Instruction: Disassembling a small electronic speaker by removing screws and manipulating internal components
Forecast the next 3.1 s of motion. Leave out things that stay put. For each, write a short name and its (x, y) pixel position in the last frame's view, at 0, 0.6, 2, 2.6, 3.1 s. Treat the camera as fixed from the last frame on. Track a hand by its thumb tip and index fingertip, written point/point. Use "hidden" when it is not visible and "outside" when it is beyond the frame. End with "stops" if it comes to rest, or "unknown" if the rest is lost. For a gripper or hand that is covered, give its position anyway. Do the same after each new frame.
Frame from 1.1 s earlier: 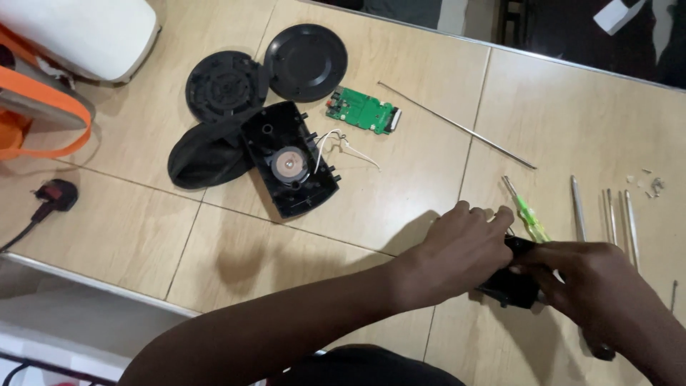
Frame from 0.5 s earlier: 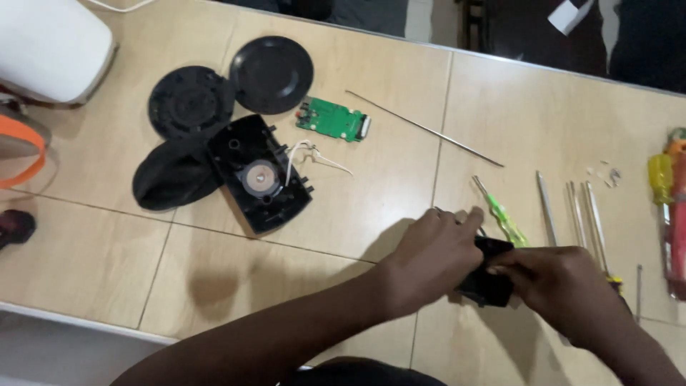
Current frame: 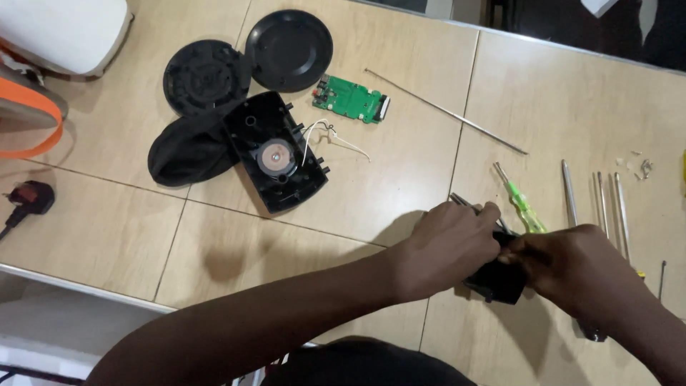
left hand: (469, 265)/(474, 252) (470, 260)/(471, 258) (456, 261)/(467, 258) (453, 255)/(464, 253) (463, 257)/(470, 257)
right hand: (511, 262)/(512, 268) (515, 262)/(516, 268) (544, 292)/(524, 283) (534, 291)/(503, 274) (544, 296)/(506, 270)

